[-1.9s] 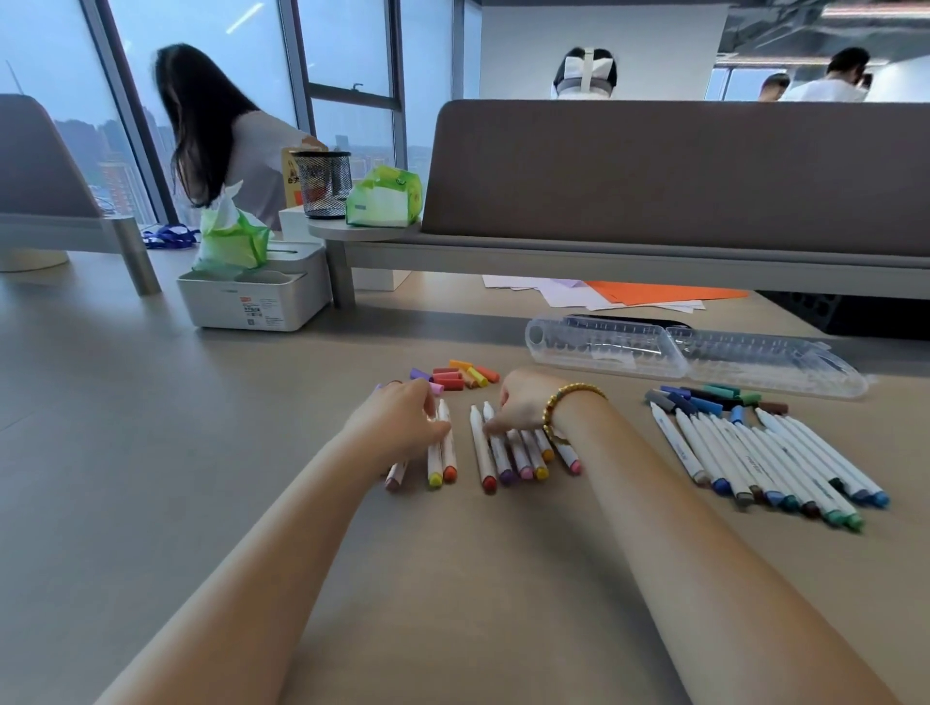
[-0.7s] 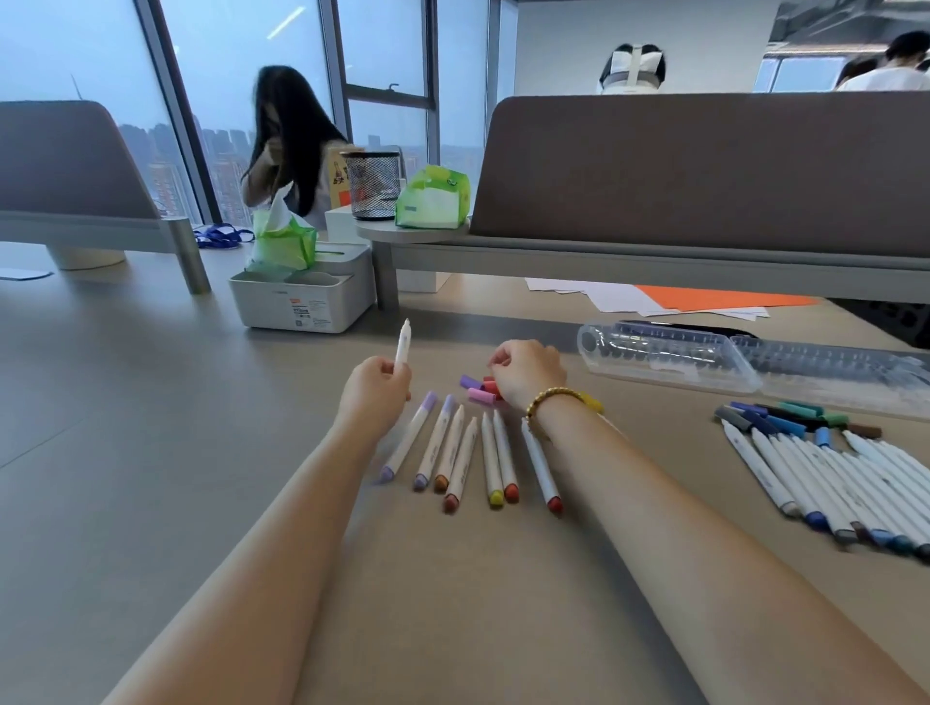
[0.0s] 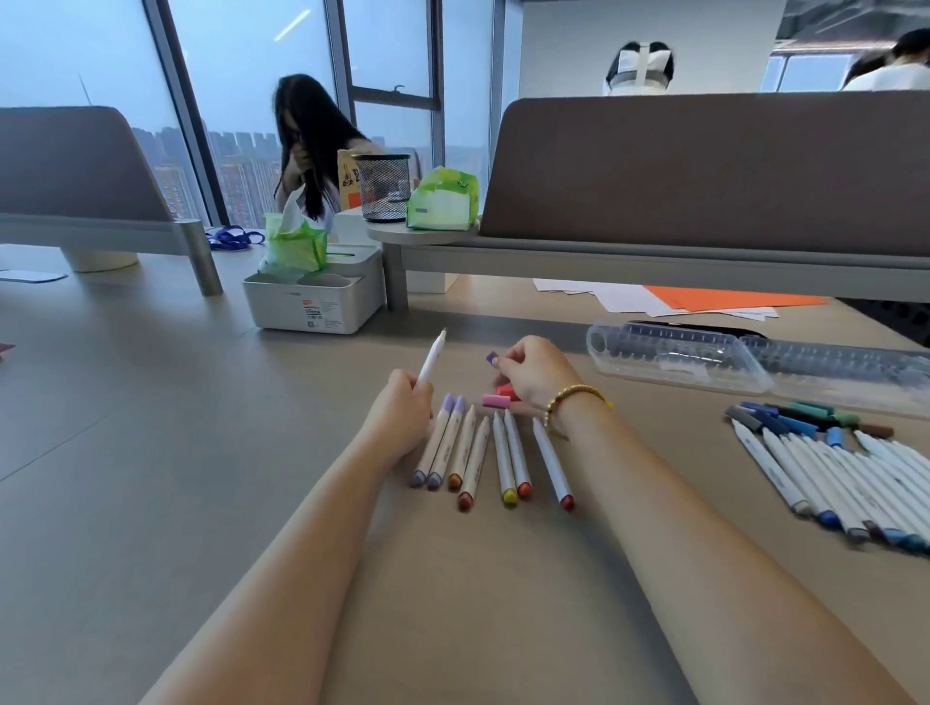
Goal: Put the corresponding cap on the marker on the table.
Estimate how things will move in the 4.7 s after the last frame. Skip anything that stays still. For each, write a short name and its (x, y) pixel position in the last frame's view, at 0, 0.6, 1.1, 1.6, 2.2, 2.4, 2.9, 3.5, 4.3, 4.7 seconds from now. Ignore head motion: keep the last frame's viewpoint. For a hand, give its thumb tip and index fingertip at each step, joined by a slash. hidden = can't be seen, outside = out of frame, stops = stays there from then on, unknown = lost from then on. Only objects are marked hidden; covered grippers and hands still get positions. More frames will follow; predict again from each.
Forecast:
white marker with purple end: (430, 362) (479, 376) (491, 384) (482, 375) (415, 444) hidden hidden hidden hidden hidden
purple cap: (493, 359) (544, 362) (526, 364) (507, 354) (433, 403) hidden hidden hidden hidden hidden
white marker with ochre end: (462, 449) (462, 449) (462, 449) (462, 449) (462, 449) (462, 449) (470, 425) (474, 397) (501, 377) (527, 393)
ochre cap: hidden hidden hidden hidden hidden hidden hidden (534, 377) (557, 350) (573, 363)
left hand: (423, 378)/(426, 394) (467, 381)/(470, 401) (475, 379)/(483, 407) (464, 373)/(475, 407) (428, 407)/(400, 435) (471, 400)/(461, 405) (475, 415)/(450, 417) (471, 382)/(461, 403) (503, 378)/(502, 384) (529, 395)/(534, 406)
right hand: (493, 357)/(497, 366) (548, 355)/(538, 366) (534, 345)/(514, 360) (522, 337)/(502, 334) (593, 365)/(571, 355) (561, 380)/(543, 378) (598, 381)/(576, 380) (522, 377)/(531, 369) (566, 357)/(552, 354) (583, 360)/(565, 366)

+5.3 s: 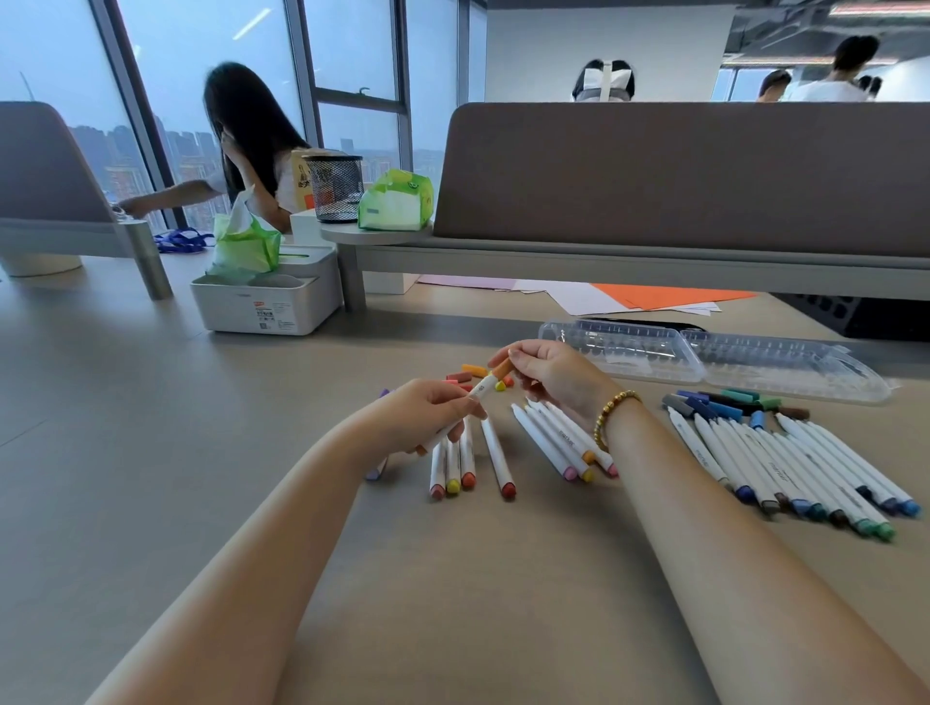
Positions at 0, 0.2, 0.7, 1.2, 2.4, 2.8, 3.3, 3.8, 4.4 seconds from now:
white marker with ochre end: (469, 400) (458, 419) (423, 429) (412, 456) (408, 466) stops
ochre cap: (501, 369) (487, 369) (473, 379) (420, 396) hidden hidden hidden hidden hidden
white marker with light orange end: (565, 433) (565, 433) (565, 433) (565, 433) (495, 362) (453, 350) (435, 356) (422, 356) (472, 377)
light orange cap: (474, 369) (474, 369) (474, 369) (474, 369) (474, 369) (474, 369) (474, 369) (472, 363) (531, 342)
left hand: (476, 393)/(488, 413) (480, 393)/(481, 420) (463, 361)/(466, 405) (432, 402)/(412, 395) (484, 375)/(490, 388) (463, 373)/(467, 381) (440, 355)/(453, 374) (431, 360)/(440, 374) (465, 374)/(470, 416)
right hand: (512, 351)/(489, 368) (497, 350)/(474, 359) (531, 330)/(512, 339) (552, 400)/(549, 404) (491, 362)/(489, 372) (560, 377)/(550, 375) (510, 368)/(518, 370) (475, 359)/(485, 354) (541, 338)/(521, 339)

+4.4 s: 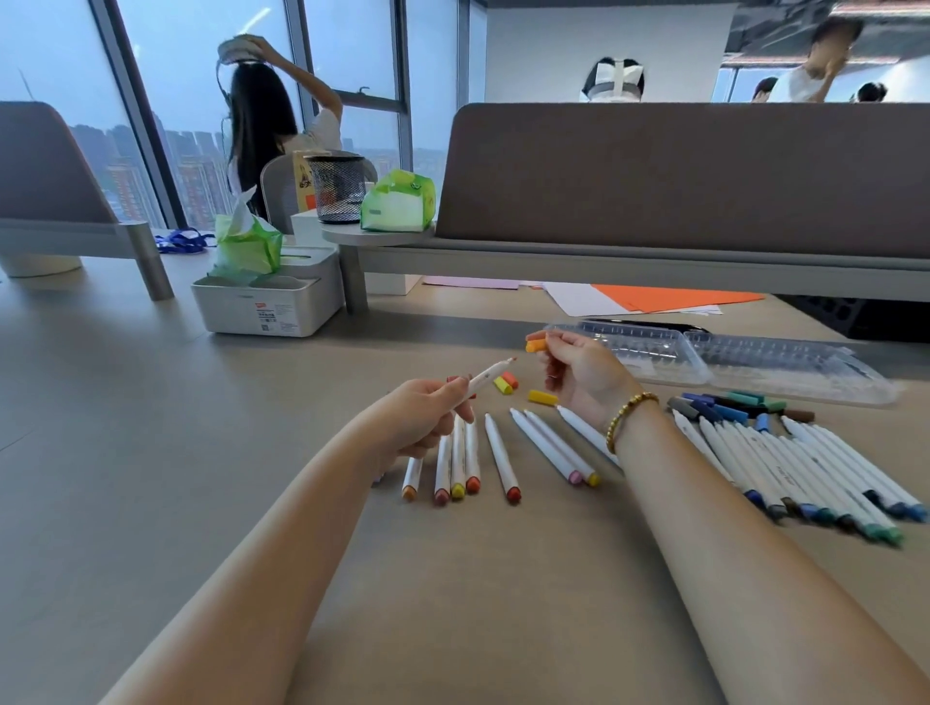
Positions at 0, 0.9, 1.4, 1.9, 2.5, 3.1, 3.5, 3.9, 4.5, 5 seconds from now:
white marker with light orange end: (477, 381) (466, 380) (472, 384) (482, 379) (420, 447) (410, 474) stops
light orange cap: (536, 345) (521, 355) (514, 358) (499, 359) (431, 402) hidden hidden hidden hidden hidden
white marker with golden yellow end: (562, 448) (562, 448) (562, 448) (562, 448) (562, 448) (562, 448) (563, 447) (550, 388) (469, 376) (490, 372)
golden yellow cap: (542, 397) (542, 397) (542, 397) (542, 397) (542, 397) (542, 397) (542, 397) (542, 397) (536, 396) (544, 350)
left hand: (470, 377)/(475, 419) (459, 377)/(464, 418) (464, 380)/(469, 422) (484, 377)/(482, 423) (426, 415)/(402, 427) (418, 406)/(411, 417) (445, 393)/(441, 397) (467, 384)/(467, 405) (474, 385)/(476, 400) (476, 384)/(489, 401)
right hand: (546, 341)/(525, 341) (521, 333)/(515, 354) (517, 333)/(499, 358) (504, 331)/(479, 343) (555, 344)/(532, 346) (560, 394)/(560, 402) (537, 428)/(561, 427) (536, 369)/(553, 387) (538, 391)/(551, 390) (551, 339)/(538, 349)

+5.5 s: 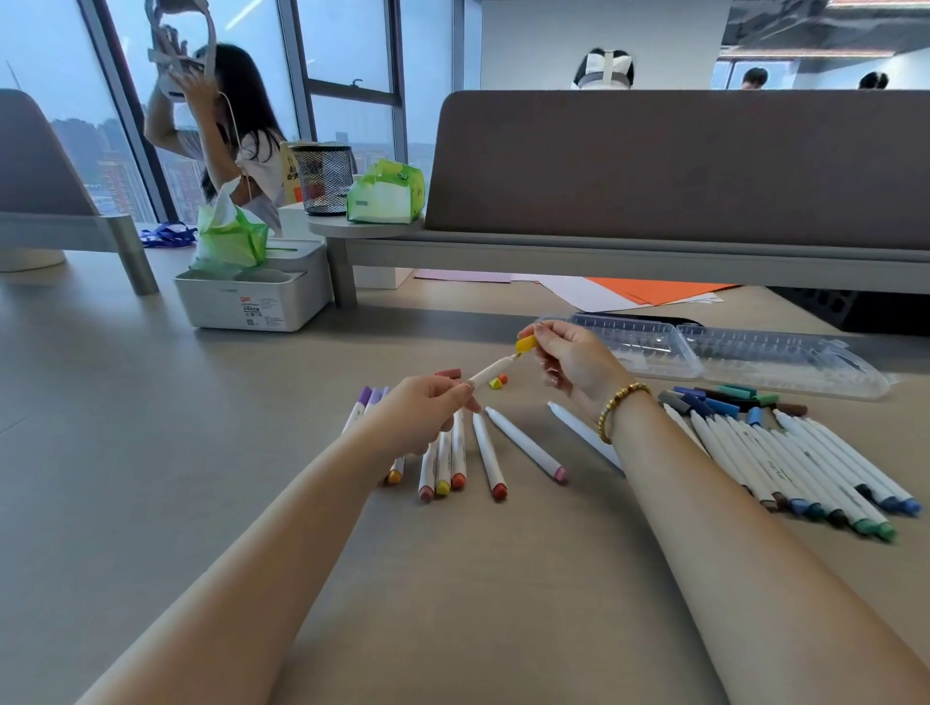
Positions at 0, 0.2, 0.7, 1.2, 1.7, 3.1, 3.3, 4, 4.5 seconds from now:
white marker with golden yellow end: (485, 375) (484, 373) (477, 360) (404, 437) (402, 465) (394, 470) stops
golden yellow cap: (526, 343) (522, 345) (501, 335) (417, 382) (417, 400) hidden hidden hidden hidden
white marker with lemon yellow end: (443, 462) (443, 462) (443, 462) (443, 462) (443, 462) (443, 402) (441, 397) (451, 408) (453, 416)
lemon yellow cap: (496, 382) (496, 382) (496, 382) (496, 382) (496, 382) (499, 373) (498, 376) (505, 344) (489, 355)
left hand: (473, 383)/(483, 410) (470, 379)/(483, 408) (468, 362)/(481, 398) (419, 395)/(389, 433) (417, 397)/(405, 418) (449, 383)/(436, 410) (453, 376)/(444, 408) (467, 382)/(476, 402) (477, 384)/(488, 406)
right hand: (537, 328)/(517, 341) (533, 329)/(513, 342) (510, 315)/(485, 330) (513, 343)/(493, 352) (518, 344)/(501, 355) (495, 365)/(504, 355) (495, 368)/(503, 353) (505, 339)/(495, 333) (492, 345)/(481, 349)

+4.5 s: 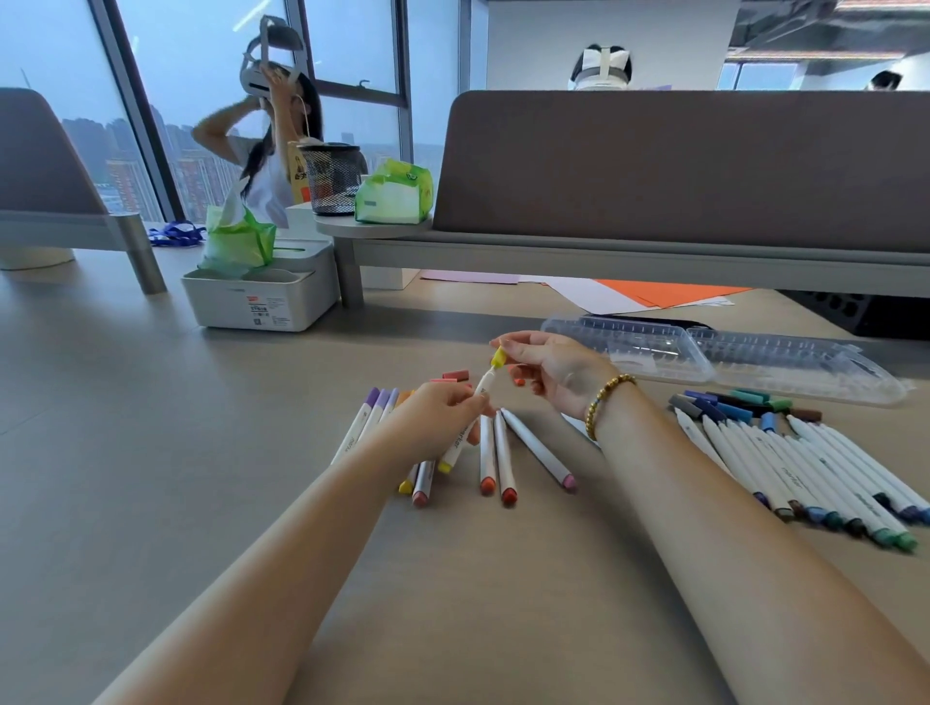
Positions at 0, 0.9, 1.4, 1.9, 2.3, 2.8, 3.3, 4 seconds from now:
white marker with lemon yellow end: (466, 420) (416, 442) (418, 451) (418, 464) stops
lemon yellow cap: (498, 358) (435, 373) (432, 403) (435, 404) stops
white marker with red end: (504, 456) (504, 456) (504, 456) (504, 456) (504, 456) (511, 476) (425, 387) (430, 398)
red cap: (444, 384) (444, 384) (444, 384) (444, 384) (444, 384) (444, 384) (444, 384) (467, 367)
left hand: (487, 386)/(498, 409) (436, 397)/(424, 424) (444, 406)/(420, 397) (466, 427)/(440, 433) (481, 405)/(457, 427) (513, 431)/(496, 436) (424, 369)/(427, 400) (427, 380)/(435, 409)
right hand: (502, 347)/(490, 351) (507, 346)/(491, 348) (522, 351)/(505, 353) (543, 350)/(523, 353) (538, 374)/(526, 382) (562, 383)/(545, 394) (527, 373)/(515, 377) (470, 367)/(476, 357)

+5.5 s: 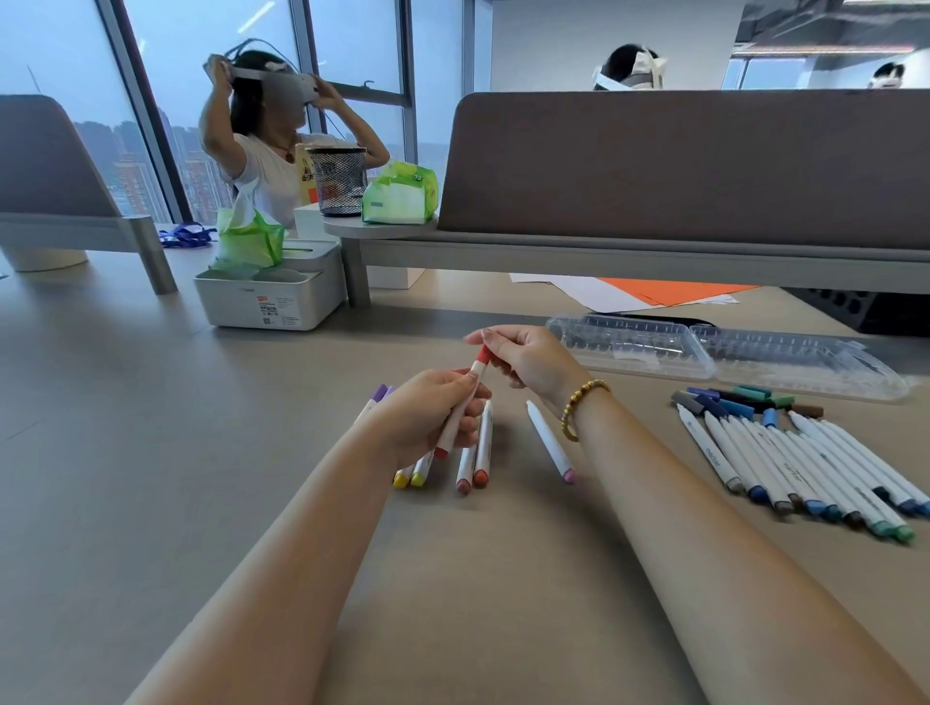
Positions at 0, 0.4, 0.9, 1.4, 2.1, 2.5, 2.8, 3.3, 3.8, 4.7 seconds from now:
white marker with red end: (459, 410) (457, 428) (430, 462) (430, 467) stops
red cap: (482, 355) (469, 369) (458, 390) hidden hidden hidden hidden hidden hidden hidden
white marker with red-orange end: (484, 445) (484, 445) (484, 445) (484, 445) (459, 385) (480, 399) (496, 397) (519, 407) (509, 421) (456, 450)
red-orange cap: (521, 372) (521, 372) (521, 372) (521, 372) (516, 366) (536, 348) (561, 346) (556, 363) (532, 368) (462, 399)
left hand: (476, 373)/(491, 398) (473, 371)/(485, 404) (458, 396)/(444, 410) (498, 410)/(471, 420) (463, 369)/(455, 394) (479, 379)/(494, 394) (503, 377)/(509, 389) (525, 399)/(523, 416) (520, 389)/(527, 419) (460, 408)/(453, 413)
right hand: (490, 331)/(469, 345) (472, 343)/(452, 355) (539, 339)/(518, 346) (556, 351)/(533, 359) (510, 364)/(525, 368) (539, 345)/(525, 350) (563, 347)/(543, 340) (559, 351)/(560, 362) (534, 346)/(512, 367) (531, 358)/(515, 343)

